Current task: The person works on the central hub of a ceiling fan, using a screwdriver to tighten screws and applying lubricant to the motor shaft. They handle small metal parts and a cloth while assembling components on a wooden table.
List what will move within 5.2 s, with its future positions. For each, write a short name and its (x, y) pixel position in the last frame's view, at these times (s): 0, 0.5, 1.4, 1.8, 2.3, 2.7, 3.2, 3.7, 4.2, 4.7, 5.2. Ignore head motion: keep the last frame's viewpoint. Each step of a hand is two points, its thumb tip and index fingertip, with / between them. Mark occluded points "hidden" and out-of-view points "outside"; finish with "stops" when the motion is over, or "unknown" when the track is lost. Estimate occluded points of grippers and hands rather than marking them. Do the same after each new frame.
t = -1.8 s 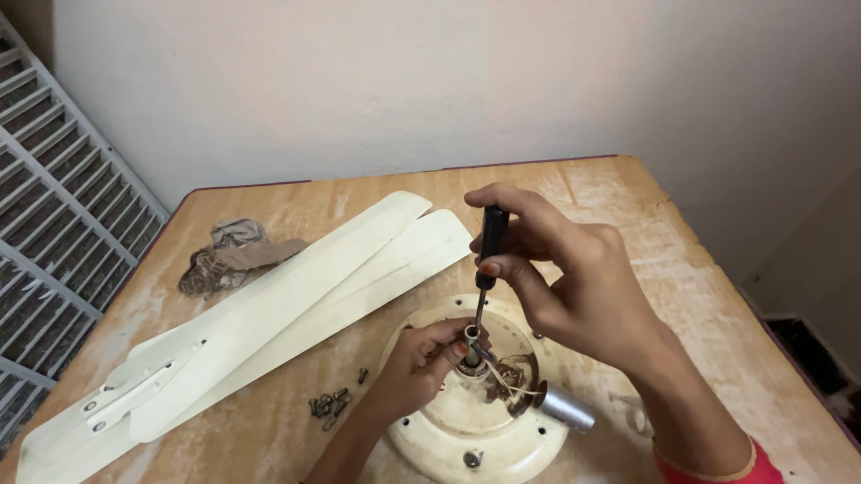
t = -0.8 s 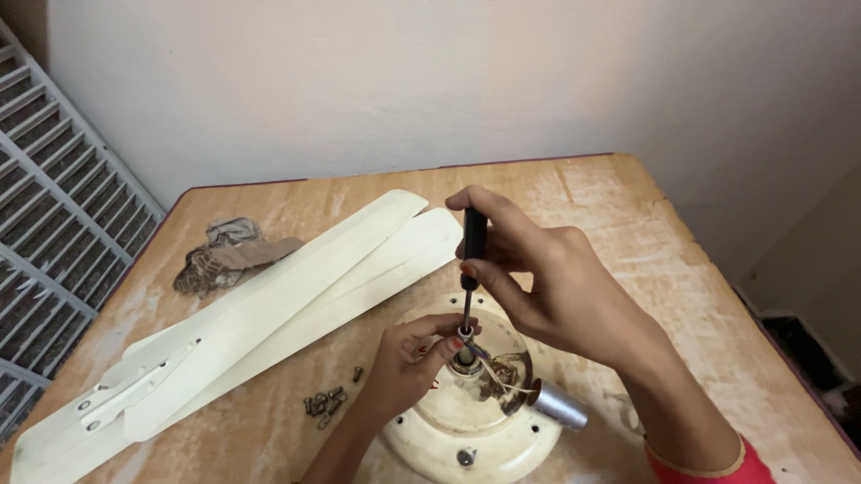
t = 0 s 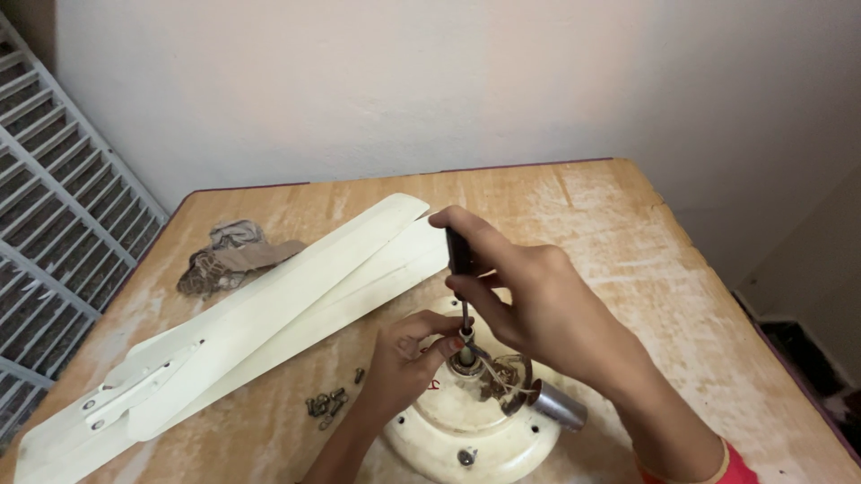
black-handled screwdriver: (460, 274) (496, 259) (633, 328) (558, 326) (544, 327) (531, 302) (534, 301) (533, 311) stops
left hand: (461, 342)/(468, 325) (469, 350)/(472, 322) (471, 346)/(471, 320) (471, 344)/(472, 317) (467, 346)/(474, 319) (461, 342)/(470, 321) (459, 343)/(466, 317) (456, 340)/(461, 321) (452, 333)/(454, 317) (454, 331)/(449, 316) (461, 343)/(466, 316)
right hand: (460, 286)/(444, 218) (501, 246)/(500, 182) (667, 330)/(693, 319) (516, 374)/(520, 356) (488, 362)/(502, 353) (481, 357)/(495, 338) (486, 352)/(505, 337) (491, 365)/(509, 348) (495, 353)/(505, 342) (492, 352)/(508, 341) (490, 353)/(502, 336)

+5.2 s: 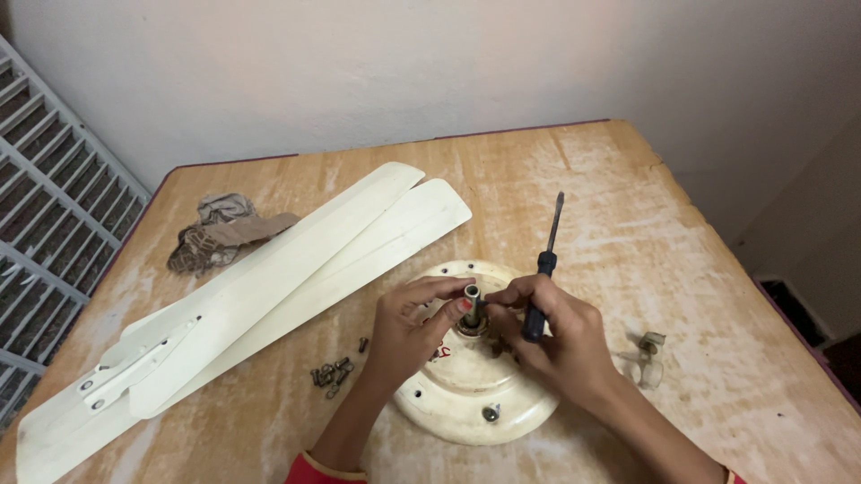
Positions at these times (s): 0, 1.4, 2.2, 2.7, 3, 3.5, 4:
black-handled screwdriver: (545, 268) (568, 310) (567, 312) (554, 327) (562, 324) (532, 206) (523, 221)
right hand: (497, 314)/(508, 297) (582, 298)/(568, 301) (579, 298)/(564, 304) (562, 302)/(549, 319) (582, 306)/(565, 319) (553, 205)/(555, 183) (529, 205)/(532, 199)

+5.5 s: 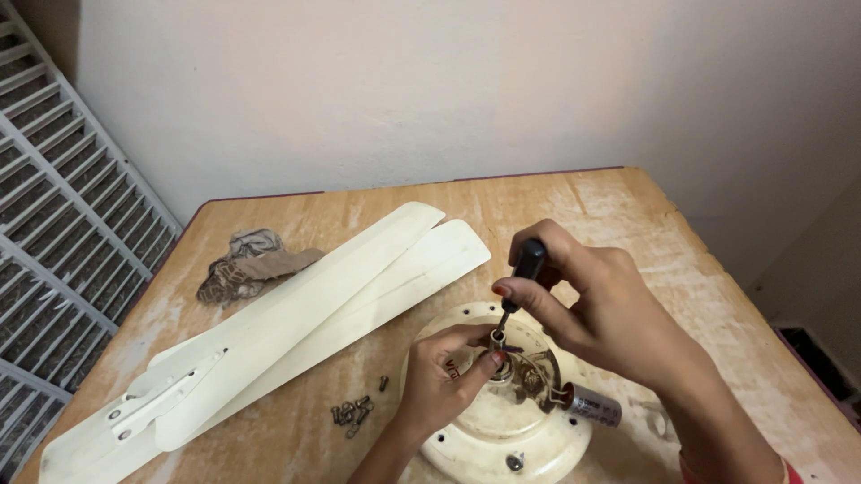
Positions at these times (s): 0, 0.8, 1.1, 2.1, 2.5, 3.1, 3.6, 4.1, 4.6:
black-handled screwdriver: (514, 294) (509, 289) (516, 290) (544, 272) (527, 280) (522, 286) (518, 287) (514, 290) (520, 286)
right hand: (500, 292)/(516, 271) (496, 286)/(495, 242) (508, 284)/(501, 227) (547, 257)/(555, 217) (525, 266)/(533, 231) (511, 280)/(520, 242) (496, 286)/(524, 242) (494, 292)/(518, 253) (503, 283)/(524, 242)

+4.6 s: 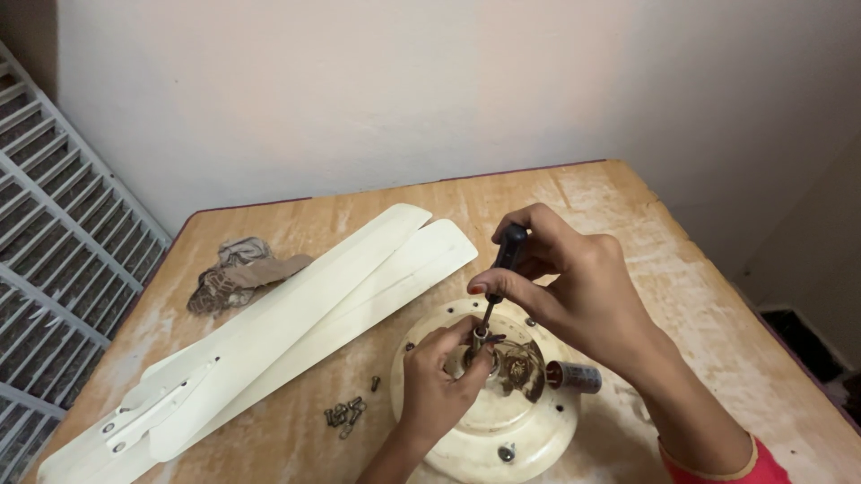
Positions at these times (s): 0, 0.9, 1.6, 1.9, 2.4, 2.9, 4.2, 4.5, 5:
black-handled screwdriver: (498, 282) (490, 284) (498, 284) (482, 290) (511, 274) (582, 218) (576, 354) stops
right hand: (481, 280)/(500, 239) (474, 286)/(493, 241) (509, 269)/(494, 221) (473, 283)/(481, 247) (514, 260)/(530, 219) (620, 224)/(648, 204) (609, 368)/(636, 351) (603, 376)/(636, 360) (596, 374)/(617, 354)

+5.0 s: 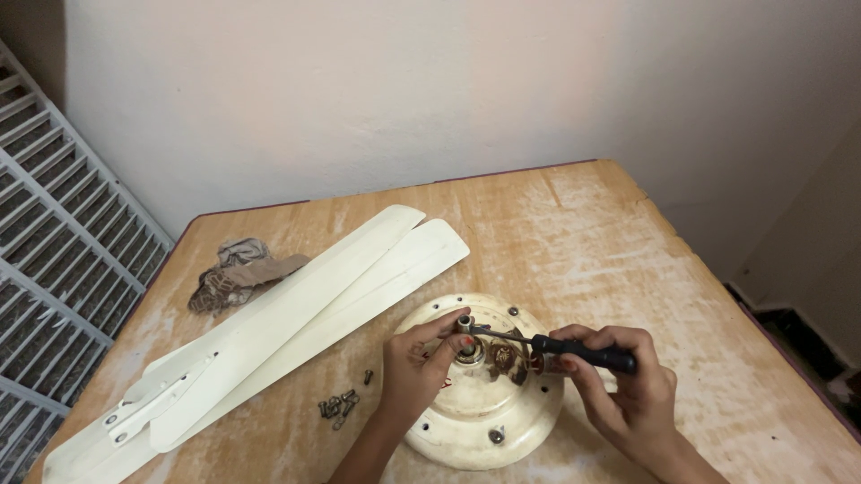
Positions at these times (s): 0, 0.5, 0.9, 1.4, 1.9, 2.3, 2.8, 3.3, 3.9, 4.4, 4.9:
black-handled screwdriver: (552, 346) (552, 342) (547, 349) (551, 343) (550, 345) (572, 345) (588, 306) (573, 320) (573, 324) (573, 324) hidden
right hand: (572, 359)/(591, 339) (573, 355)/(592, 336) (563, 364)/(583, 345) (564, 360)/(585, 338) (562, 361)/(583, 342) (583, 355)/(605, 340) (591, 318)/(602, 311) (576, 334)/(586, 329) (574, 339)/(582, 331) (585, 322)/(590, 323) (501, 318)/(498, 304)

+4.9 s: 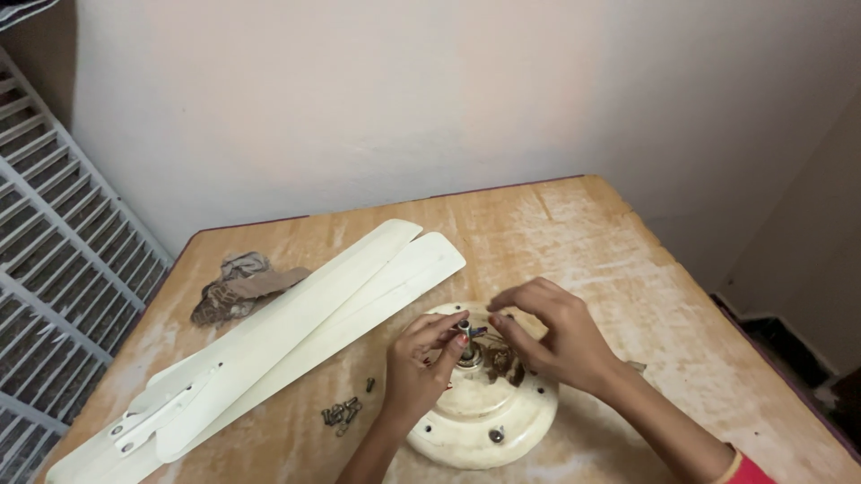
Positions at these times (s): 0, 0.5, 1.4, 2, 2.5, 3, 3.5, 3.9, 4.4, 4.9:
black-handled screwdriver: hidden hidden hidden hidden (564, 331) (553, 267) (531, 252) (519, 252) (477, 265) (474, 266)
right hand: (499, 321)/(496, 308) (488, 334)/(480, 311) (488, 337)/(482, 326) (498, 316)/(492, 310) (559, 339)/(574, 328) (555, 263)/(548, 268) (552, 256)/(547, 235) (542, 232)/(535, 212) (476, 254)/(474, 236) (469, 261)/(474, 235)

